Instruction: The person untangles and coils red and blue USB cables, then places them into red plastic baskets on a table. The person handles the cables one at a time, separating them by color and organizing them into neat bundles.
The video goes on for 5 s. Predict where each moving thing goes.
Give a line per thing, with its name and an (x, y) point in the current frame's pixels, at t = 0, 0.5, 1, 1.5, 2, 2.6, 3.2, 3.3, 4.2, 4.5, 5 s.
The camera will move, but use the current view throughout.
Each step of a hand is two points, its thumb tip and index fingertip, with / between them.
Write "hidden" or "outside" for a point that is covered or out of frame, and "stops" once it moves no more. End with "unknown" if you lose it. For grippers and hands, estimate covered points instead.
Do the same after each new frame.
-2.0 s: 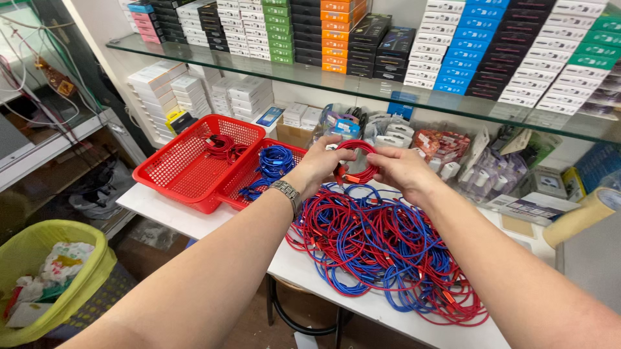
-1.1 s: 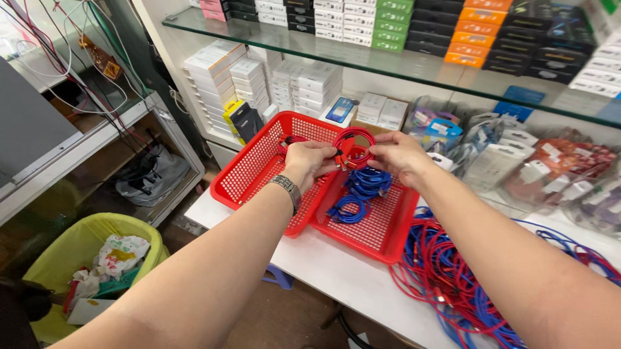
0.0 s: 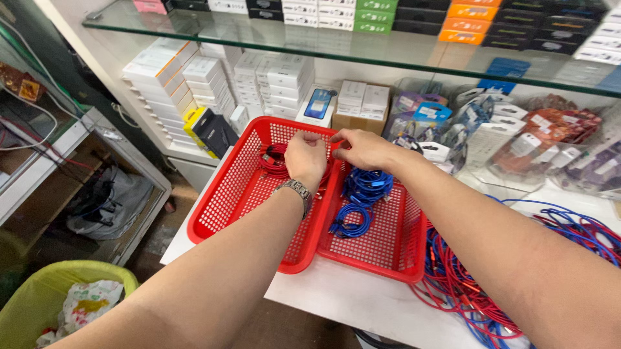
red USB cable: (321, 170) (331, 178) stops
blue USB cable: hidden hidden (588, 229) outside outside (616, 214) outside outside outside (554, 239) outside
left hand: (320, 140)/(317, 138) (503, 153)/(496, 154) (562, 198)/(556, 199) outside (607, 180)/(601, 201) outside outside outside outside (589, 260)/(579, 261) (579, 212)/(603, 268)
right hand: (334, 154)/(334, 139) (525, 189)/(510, 181) (591, 247)/(592, 236) outside outside outside outside outside outside/(591, 215) (572, 119)/(539, 125) (616, 158)/(575, 147)

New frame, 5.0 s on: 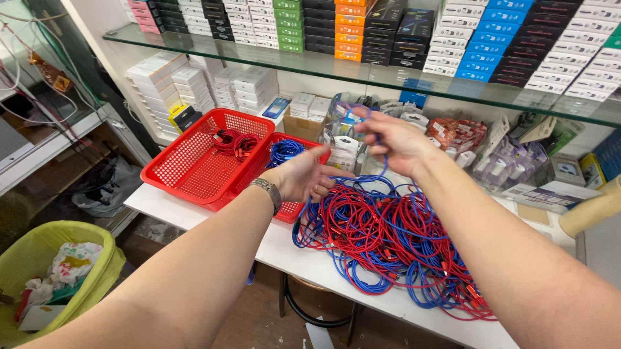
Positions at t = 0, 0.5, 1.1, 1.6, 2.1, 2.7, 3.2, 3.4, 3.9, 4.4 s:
blue USB cable: (378, 165) (360, 163) (363, 119) (340, 127) (343, 140) (392, 132) (419, 167) (481, 163) (414, 158) (407, 119)
left hand: (336, 145)/(358, 185) (363, 146)/(373, 153) (384, 146)/(387, 151) (330, 116)/(342, 118) (340, 121)/(353, 122) (343, 126)/(352, 136) (423, 168)/(431, 179) (406, 160)/(402, 171) (410, 148)/(405, 163) (383, 129)/(388, 147)
right hand: (367, 119)/(354, 114) (379, 177)/(370, 169) (388, 82)/(368, 93) (407, 119)/(395, 124) (381, 133)/(369, 135) (466, 153)/(461, 163) (430, 177)/(429, 160) (512, 179)/(508, 189) (429, 164)/(418, 174) (450, 109)/(441, 119)

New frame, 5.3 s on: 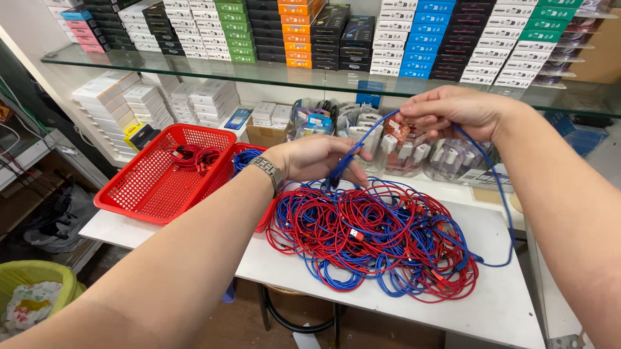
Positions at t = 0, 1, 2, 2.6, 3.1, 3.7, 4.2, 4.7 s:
blue USB cable: (369, 136) (376, 148) (396, 170) (340, 154) (312, 134) (371, 174) (339, 149) (353, 161)
left hand: (355, 145)/(366, 157) (365, 113)/(372, 128) (351, 180)/(335, 191) (330, 123)/(322, 136) (283, 105)/(290, 104) (373, 142)/(370, 163) (333, 98)/(343, 112) (361, 127)/(360, 147)
right hand: (402, 111)/(400, 123) (415, 124)/(410, 132) (437, 172)/(424, 175) (493, 141)/(488, 142) (394, 165)/(380, 168) (468, 91)/(457, 89) (366, 171)/(356, 172) (382, 139)/(378, 136)

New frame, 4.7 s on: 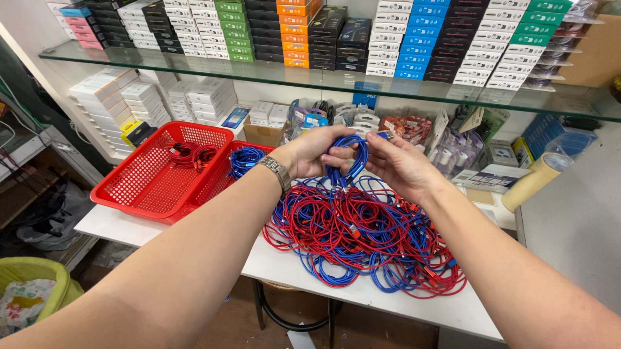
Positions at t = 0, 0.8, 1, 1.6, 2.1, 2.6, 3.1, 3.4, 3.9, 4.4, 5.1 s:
blue USB cable: (347, 159) (339, 150) (334, 149) (269, 158) (228, 178) (233, 185) (228, 195) stops
red USB cable: hidden hidden hidden hidden hidden hidden hidden hidden (383, 170) (393, 139) (395, 144)
left hand: (355, 125)/(354, 144) (334, 143)/(325, 140) (328, 142)/(322, 137) (267, 148)/(267, 153) (220, 177)/(216, 173) (224, 201)/(222, 189) (265, 176)/(259, 163) (317, 165)/(317, 154) (359, 181)/(370, 167) (366, 149)/(378, 160) (359, 114)/(369, 126)
right hand: (375, 137)/(372, 135) (350, 142)/(355, 142) (338, 146)/(341, 141) (280, 140)/(276, 157) (238, 175)/(249, 169) (241, 186)/(244, 179) (259, 167)/(264, 173) (320, 161)/(322, 165) (393, 165)/(388, 173) (424, 87)/(405, 97) (413, 176)/(404, 163)

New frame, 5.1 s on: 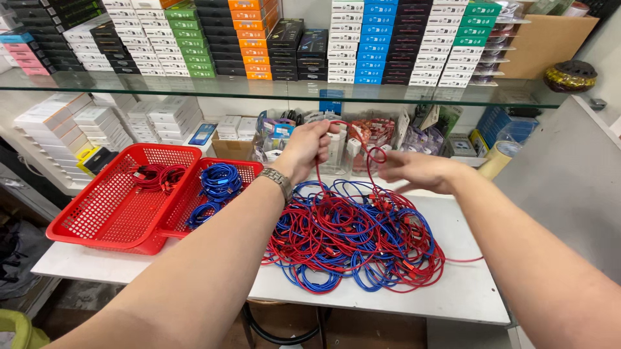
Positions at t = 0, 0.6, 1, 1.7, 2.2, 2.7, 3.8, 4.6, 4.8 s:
red USB cable: (361, 147) (346, 159) (352, 178) (343, 133) (315, 134) (288, 121) (272, 146) (299, 149) (297, 124)
left hand: (324, 122)/(334, 132) (272, 132)/(280, 143) (346, 139)/(346, 155) (321, 142)/(324, 160) (305, 133)/(313, 150) (226, 113)/(242, 112) (236, 113)/(246, 105) (290, 132)/(307, 153) (269, 94)/(279, 108)
right hand: (381, 176)/(371, 164) (396, 168)/(396, 183) (366, 154)/(358, 161) (371, 117)/(364, 126) (354, 105)/(347, 116) (379, 136)/(376, 142) (346, 187)/(346, 191) (354, 70)/(348, 81) (356, 98)/(358, 104)

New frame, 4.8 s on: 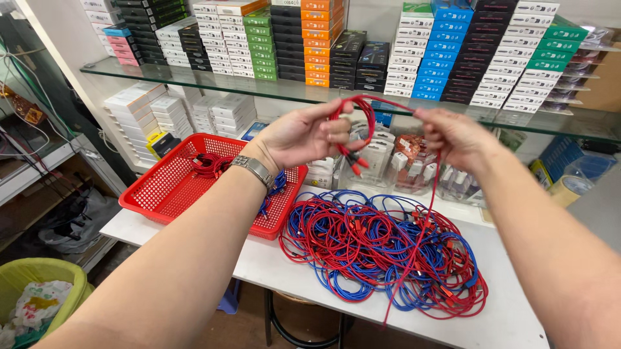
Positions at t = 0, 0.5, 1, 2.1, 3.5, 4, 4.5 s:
red USB cable: (357, 128) (338, 158) (363, 118) (329, 158) (349, 158) (347, 161) (354, 170)
left hand: (340, 96)/(349, 109) (341, 143)/(345, 157) (344, 78)/(355, 85) (339, 157)/(335, 160) (339, 141)/(340, 146) (347, 152)/(337, 153) (348, 154)/(353, 162)
right hand: (418, 110)/(419, 116) (374, 147)/(366, 162) (364, 169)/(357, 173) (354, 179)/(343, 190) (362, 144)/(358, 151) (363, 151)/(369, 141) (366, 160)/(364, 155)

